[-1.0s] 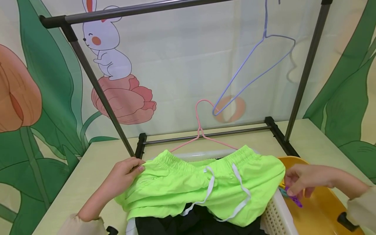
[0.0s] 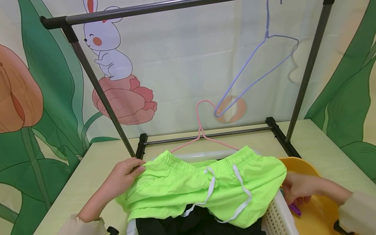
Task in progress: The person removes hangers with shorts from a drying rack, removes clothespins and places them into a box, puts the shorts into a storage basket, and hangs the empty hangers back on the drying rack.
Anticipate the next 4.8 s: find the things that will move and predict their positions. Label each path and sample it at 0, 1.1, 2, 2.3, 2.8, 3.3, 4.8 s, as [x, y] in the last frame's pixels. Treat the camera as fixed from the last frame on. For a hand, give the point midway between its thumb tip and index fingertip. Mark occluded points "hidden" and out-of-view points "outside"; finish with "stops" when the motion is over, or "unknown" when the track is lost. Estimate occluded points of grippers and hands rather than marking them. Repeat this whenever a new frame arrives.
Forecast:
right hand: [270, 191] [272, 195] [270, 177] [269, 168] [260, 152] [250, 145] [232, 152]

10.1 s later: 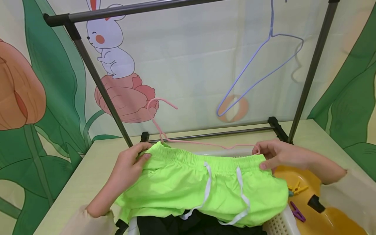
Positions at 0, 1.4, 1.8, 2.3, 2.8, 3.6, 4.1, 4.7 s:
neon green shorts: [203, 185] [198, 191] [199, 191] [199, 192] [199, 192] [201, 193] stops
pink wire hanger: [170, 144] [176, 146] [179, 147] [183, 148] [188, 150] [200, 157] [211, 157] [228, 150]
left hand: [153, 147] [158, 151] [161, 152] [164, 152] [168, 153] [177, 157] [176, 161] [167, 166]
right hand: [245, 158] [237, 179] [234, 169] [226, 149] [219, 145] [224, 143] [235, 141] [247, 135]

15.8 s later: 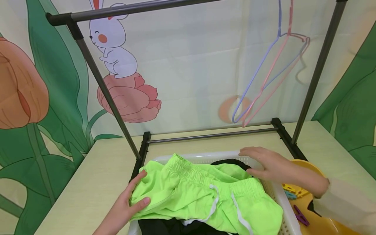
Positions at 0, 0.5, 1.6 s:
left hand: [150, 175] [161, 185] [175, 189]

